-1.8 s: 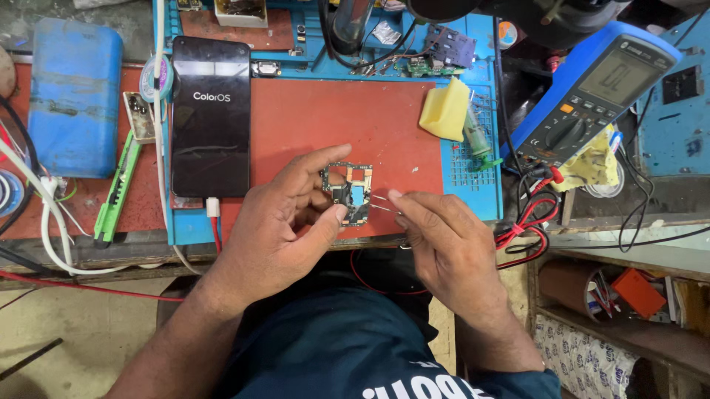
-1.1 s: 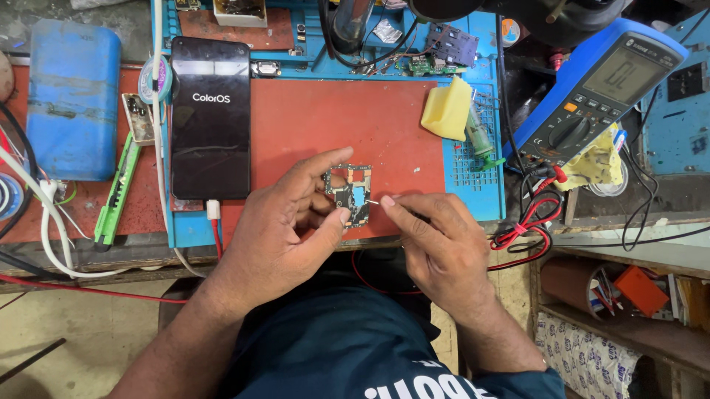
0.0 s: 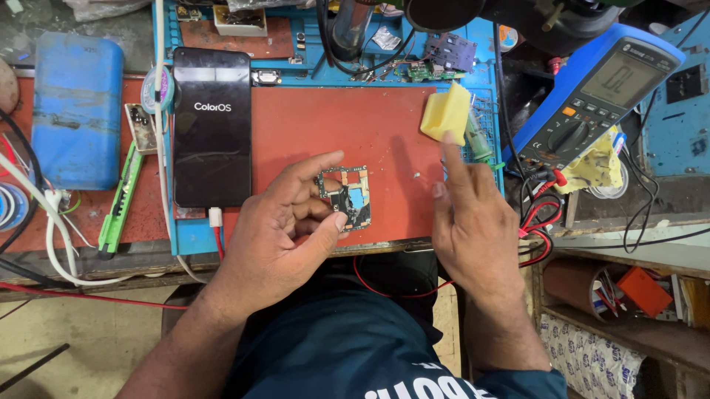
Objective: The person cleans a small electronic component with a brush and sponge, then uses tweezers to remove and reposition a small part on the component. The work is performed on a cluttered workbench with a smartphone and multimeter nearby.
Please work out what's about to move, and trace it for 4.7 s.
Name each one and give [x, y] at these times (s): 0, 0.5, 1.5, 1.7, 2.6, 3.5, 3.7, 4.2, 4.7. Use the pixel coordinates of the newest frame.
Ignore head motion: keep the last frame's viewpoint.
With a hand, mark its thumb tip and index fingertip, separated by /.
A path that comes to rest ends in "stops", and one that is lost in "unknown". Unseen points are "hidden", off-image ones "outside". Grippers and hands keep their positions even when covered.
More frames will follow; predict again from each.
small phone circuit board: [346, 197] [329, 189] [329, 192] [327, 184] [336, 190] [359, 196] [367, 198] [389, 193] [368, 242]
metal tweezers: [448, 166] [370, 213] [359, 206] [384, 196] [438, 151] stops
left hand: [339, 221]/[340, 157] [331, 213]/[310, 164] [327, 210]/[326, 157] [327, 204]/[314, 143] [332, 212]/[337, 163] [344, 211]/[344, 181] [350, 216]/[350, 184] [374, 219]/[375, 157] [359, 268]/[357, 168]
right hand: [442, 189]/[449, 140] [367, 226]/[366, 201] [361, 215]/[359, 196] [381, 196]/[381, 177] [351, 202]/[384, 164] [348, 215]/[387, 181] [360, 224]/[388, 189] [395, 224]/[430, 189] [367, 252]/[370, 223]

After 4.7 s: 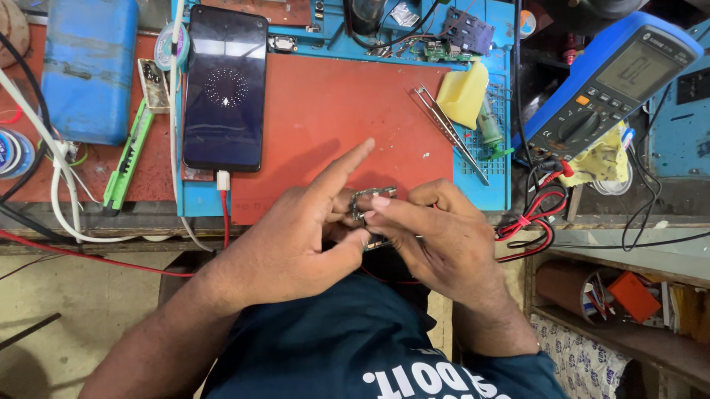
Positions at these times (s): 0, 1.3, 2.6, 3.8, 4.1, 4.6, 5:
small phone circuit board: [374, 216] [348, 173] [367, 158] [360, 188] stops
metal tweezers: [451, 134] [451, 134] [579, 227] [418, 256] [417, 254] [415, 252] [426, 253]
left hand: [364, 242]/[370, 137] [343, 190]/[341, 122] [446, 330]/[479, 306] [366, 238]/[345, 148] [369, 237]/[352, 149] [369, 238]/[353, 150] [362, 232]/[353, 144]
right hand: [372, 227]/[379, 196] [621, 149]/[629, 144] [569, 243]/[606, 230] [397, 240]/[406, 229] [397, 237]/[404, 228] [394, 239]/[399, 229] [403, 235]/[408, 231]

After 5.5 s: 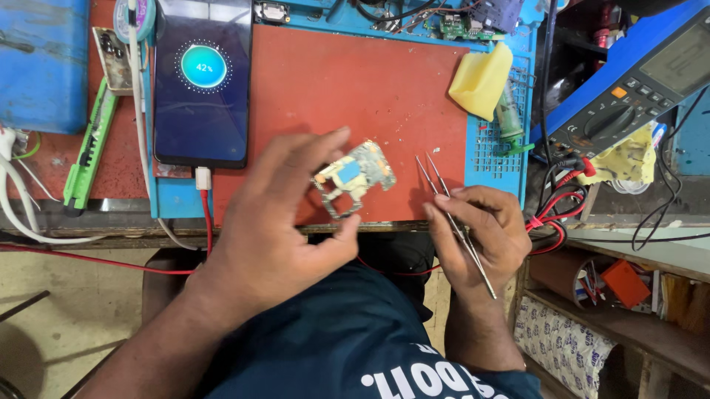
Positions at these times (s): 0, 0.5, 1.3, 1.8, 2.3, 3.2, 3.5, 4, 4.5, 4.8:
small phone circuit board: [353, 178] [346, 175] [359, 173] [362, 172] [364, 186] [360, 202] [358, 200] [356, 192] [357, 194] [363, 200]
metal tweezers: [458, 226] [475, 216] [423, 193] [425, 191] [421, 200] [412, 217] [409, 221] [407, 229] [408, 233] [408, 219]
left hand: [349, 221]/[342, 130] [362, 218]/[356, 135] [323, 171]/[352, 113] [345, 196]/[356, 115] [361, 229]/[361, 121] [338, 213]/[380, 145] [334, 205]/[379, 143] [363, 212]/[384, 156] [361, 212]/[385, 161] [367, 213]/[394, 171]
right hand: [432, 211]/[448, 202] [499, 290]/[471, 192] [419, 201]/[406, 175] [412, 197]/[400, 172] [408, 199]/[407, 184] [411, 226]/[407, 205] [403, 228]/[401, 209] [397, 233]/[399, 216] [398, 234]/[400, 218] [407, 231]/[411, 212]

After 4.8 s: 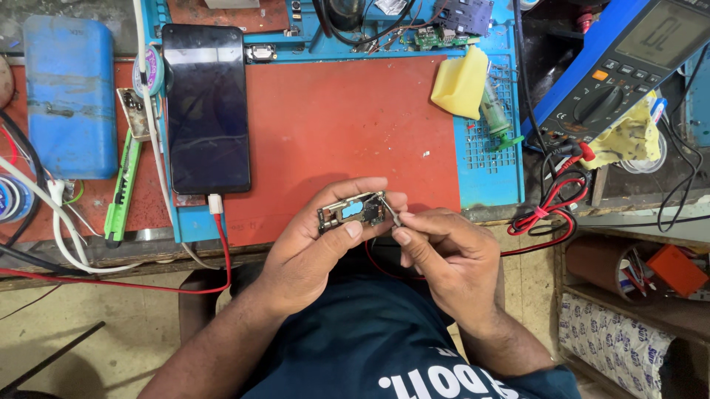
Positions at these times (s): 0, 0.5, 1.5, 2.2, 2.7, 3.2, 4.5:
small phone circuit board: [352, 212] [359, 214] [346, 204] [358, 195] [369, 178] [369, 178] [347, 164]
metal tweezers: [402, 225] [443, 210] [483, 206] [458, 142] [474, 305] [507, 301] [425, 242]
small strip of black film: [380, 196] [453, 179] [422, 135] stops
left hand: [356, 224]/[378, 182] [363, 224]/[388, 188] [326, 224]/[372, 165] [357, 223]/[349, 133] [405, 298]/[431, 290] [426, 303]/[426, 295] [339, 194]/[338, 135]
right hand: [402, 237]/[403, 219] [441, 225]/[453, 203] [471, 205]/[453, 168] [458, 169]/[459, 138] [442, 300]/[447, 280] [446, 311]/[456, 296] [401, 223]/[413, 216]

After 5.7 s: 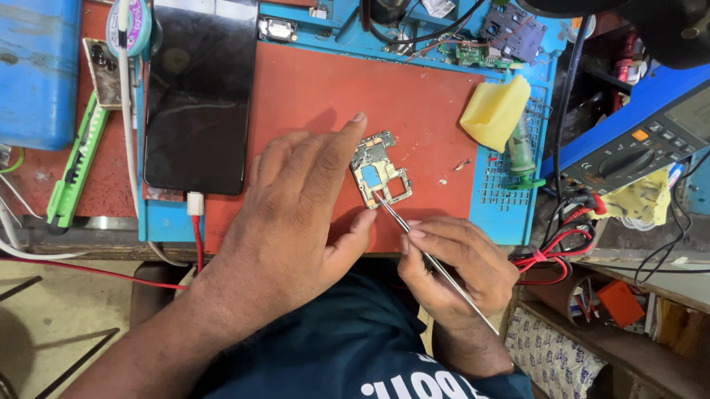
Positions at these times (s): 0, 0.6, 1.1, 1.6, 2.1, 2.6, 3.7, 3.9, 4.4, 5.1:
small phone circuit board: [378, 170] [378, 169] [383, 169] [438, 172] [434, 206] [442, 199] [375, 190] [367, 192] [395, 205] [409, 190]
metal tweezers: [437, 265] [439, 261] [441, 258] [557, 262] [450, 109] stops
blue digital multimeter: [649, 131] [649, 131] [649, 131] [649, 131] [649, 131] [649, 131] [688, 120] [683, 108] stops
left hand: [369, 219]/[358, 116] [371, 220]/[354, 117] [375, 218]/[358, 113] [373, 208]/[377, 117] [368, 221]/[377, 130] [365, 208]/[371, 133] [310, 197]/[302, 110] [305, 197]/[296, 113] [315, 206]/[307, 114] [356, 189]/[345, 81]
right hand: [404, 237]/[419, 228] [406, 230]/[420, 223] [406, 234]/[420, 224] [505, 217]/[533, 206] [514, 325]/[538, 306] [523, 338]/[576, 312] [643, 141]/outside [660, 148]/outside outside outside

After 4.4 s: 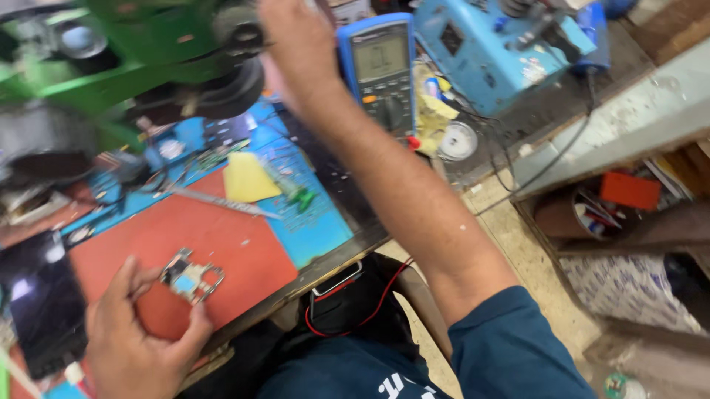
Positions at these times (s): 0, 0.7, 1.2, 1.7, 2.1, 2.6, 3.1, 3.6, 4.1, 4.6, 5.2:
small phone circuit board: [191, 276] [94, 278] [100, 275] outside outside [99, 336] [157, 293] [183, 262] stops
blue-handled precision knife: hidden [353, 35] [302, 239] [336, 276] [223, 275] [225, 274] [224, 272] [184, 345] [116, 398] outside [124, 382]
black smartphone: [44, 301] [44, 301] [44, 301] [44, 301] [51, 294] [63, 294] [100, 269] stops
red charging cable with white plug: [103, 375] [103, 375] [103, 375] [103, 375] [103, 375] [103, 375] outside [130, 373] stops
left hand: [197, 309]/[128, 264] [205, 280]/[126, 235] [198, 286]/[123, 243] [156, 320]/[75, 310] [127, 315]/[1, 313] [107, 314]/[1, 313] [137, 294]/[58, 285] [56, 394]/outside [52, 395]/outside [53, 396]/outside [52, 397]/outside
right hand: [271, 44]/[261, 9] [353, 61]/[346, 64] [312, 250]/[297, 232] [348, 266]/[326, 260] [210, 293]/[200, 265] [199, 286]/[197, 252] [197, 286]/[196, 252] [171, 339]/[153, 326] [109, 391]/[80, 398] outside [125, 379]/[98, 383]

